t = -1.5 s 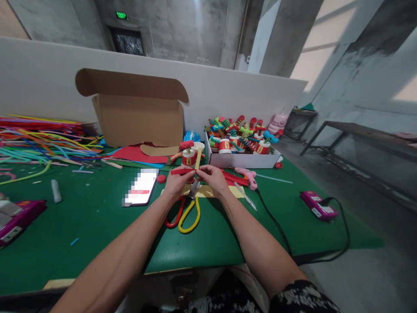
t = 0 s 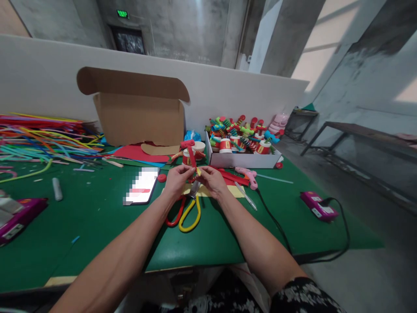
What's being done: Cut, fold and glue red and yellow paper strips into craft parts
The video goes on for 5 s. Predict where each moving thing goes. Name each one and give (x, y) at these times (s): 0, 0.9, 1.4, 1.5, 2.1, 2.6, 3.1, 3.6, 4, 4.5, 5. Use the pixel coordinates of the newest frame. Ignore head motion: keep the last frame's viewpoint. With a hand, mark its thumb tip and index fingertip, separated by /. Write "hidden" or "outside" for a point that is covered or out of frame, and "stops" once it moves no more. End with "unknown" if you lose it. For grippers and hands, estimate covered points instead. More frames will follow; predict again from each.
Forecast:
left hand: (198, 168)/(195, 171) (197, 171)/(197, 170) (197, 170)/(194, 171) (197, 169)/(194, 171) (189, 163)/(186, 165) (197, 167)/(195, 168) stops

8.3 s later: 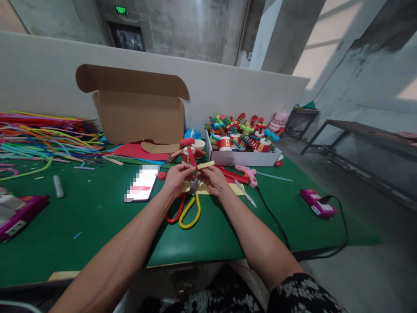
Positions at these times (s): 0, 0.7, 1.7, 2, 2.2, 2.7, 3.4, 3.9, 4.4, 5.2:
right hand: (198, 166)/(200, 168) (197, 166)/(198, 167) (198, 164)/(198, 167) (197, 168)/(199, 169) (195, 169)/(199, 169) (194, 169)/(198, 170) (197, 166)/(198, 167) (206, 161)/(208, 164) (198, 166)/(199, 166) (196, 165)/(196, 166)

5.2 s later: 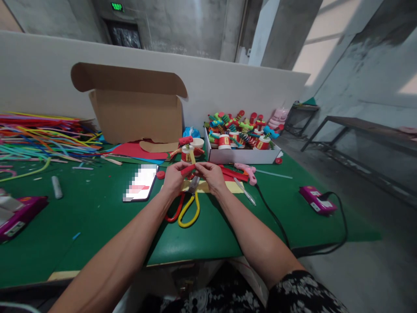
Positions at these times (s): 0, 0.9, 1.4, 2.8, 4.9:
red and yellow folded paper strips: (193, 166) (195, 165) (195, 164) (195, 171) (195, 191)

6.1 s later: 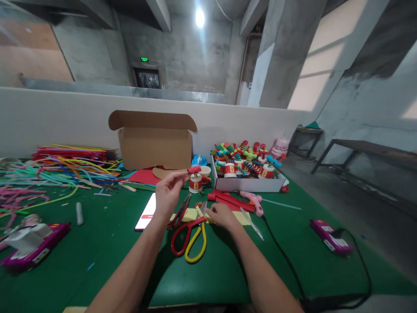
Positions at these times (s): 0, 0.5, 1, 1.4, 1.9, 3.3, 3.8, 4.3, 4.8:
red and yellow folded paper strips: (202, 217) (201, 213) (201, 192) (197, 193) stops
left hand: (185, 176)/(189, 171) (183, 192)/(188, 190) (200, 196)/(199, 193) (198, 196)/(196, 199) stops
right hand: (204, 206)/(209, 214) (200, 211)/(205, 214) (201, 191)/(203, 194) (197, 195)/(199, 197) stops

